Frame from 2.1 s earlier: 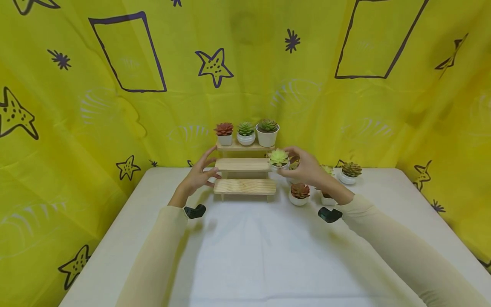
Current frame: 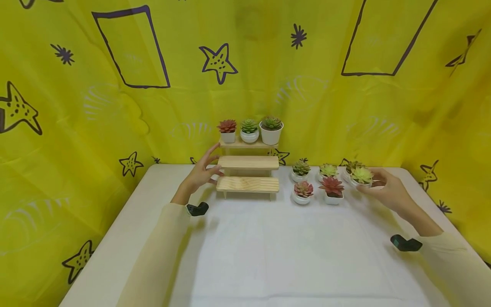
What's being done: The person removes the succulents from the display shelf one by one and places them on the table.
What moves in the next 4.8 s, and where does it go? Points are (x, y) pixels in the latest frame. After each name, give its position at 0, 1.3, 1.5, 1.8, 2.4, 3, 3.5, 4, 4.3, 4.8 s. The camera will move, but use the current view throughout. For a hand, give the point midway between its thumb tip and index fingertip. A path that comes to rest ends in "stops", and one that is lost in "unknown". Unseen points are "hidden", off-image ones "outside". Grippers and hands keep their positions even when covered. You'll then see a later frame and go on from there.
pale yellow-green succulent in round white pot: (361, 177) (364, 191) (364, 190) (365, 191) stops
right hand: (365, 179) (368, 191) (368, 191) (368, 191) (368, 190) (372, 186) (373, 172) (359, 154) (346, 145) (321, 136)

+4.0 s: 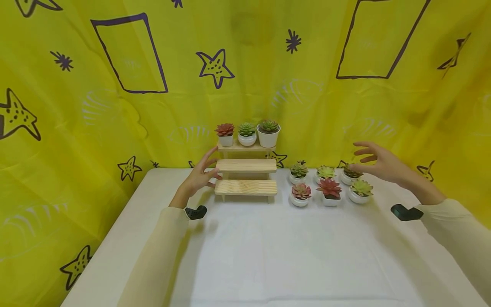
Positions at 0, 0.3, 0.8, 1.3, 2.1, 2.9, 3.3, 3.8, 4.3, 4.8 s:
right hand: (356, 156) (343, 146) (318, 138) (296, 133) (277, 129) (275, 129) (275, 128) (275, 129) (276, 129) (280, 127)

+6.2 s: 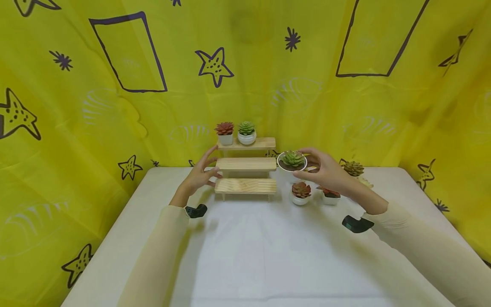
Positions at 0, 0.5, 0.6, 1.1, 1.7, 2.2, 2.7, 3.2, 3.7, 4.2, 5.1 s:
green succulent in large tapered white pot: (292, 164) (300, 185) (300, 187) (305, 201) (304, 212) (304, 217) stops
right hand: (300, 163) (307, 182) (309, 185) (315, 199) (313, 209) (311, 215) (313, 216) (313, 216) (314, 216) (315, 209) (316, 190)

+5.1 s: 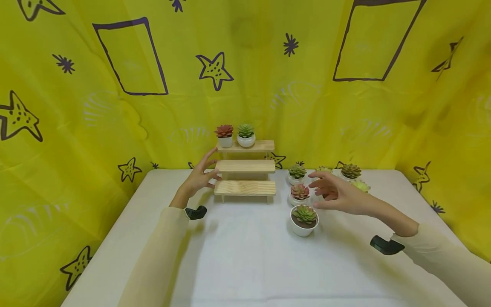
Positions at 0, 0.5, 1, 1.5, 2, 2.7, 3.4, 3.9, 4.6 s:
right hand: (314, 191) (305, 177) (289, 159) (275, 148) (260, 140) (253, 138) stops

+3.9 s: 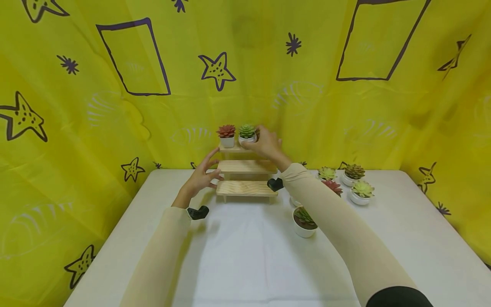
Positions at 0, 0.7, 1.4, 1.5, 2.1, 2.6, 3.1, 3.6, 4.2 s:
green succulent in round white pot: (248, 134) (247, 134) (250, 134) (252, 134) (261, 143) (270, 154) (282, 166) (298, 175) (318, 186)
right hand: (251, 138) (251, 137) (255, 136) (256, 137) (265, 146) (274, 157) (288, 168) (304, 177) (325, 187)

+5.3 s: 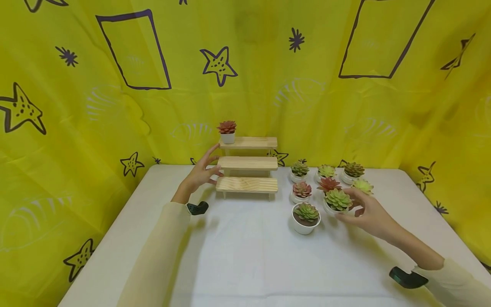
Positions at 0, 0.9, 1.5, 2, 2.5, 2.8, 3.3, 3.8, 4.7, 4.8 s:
green succulent in round white pot: (338, 203) (339, 215) stops
right hand: (342, 203) (345, 217) (347, 218) (347, 217) (347, 218) (348, 217) (348, 214) (353, 208) (331, 181) (327, 178)

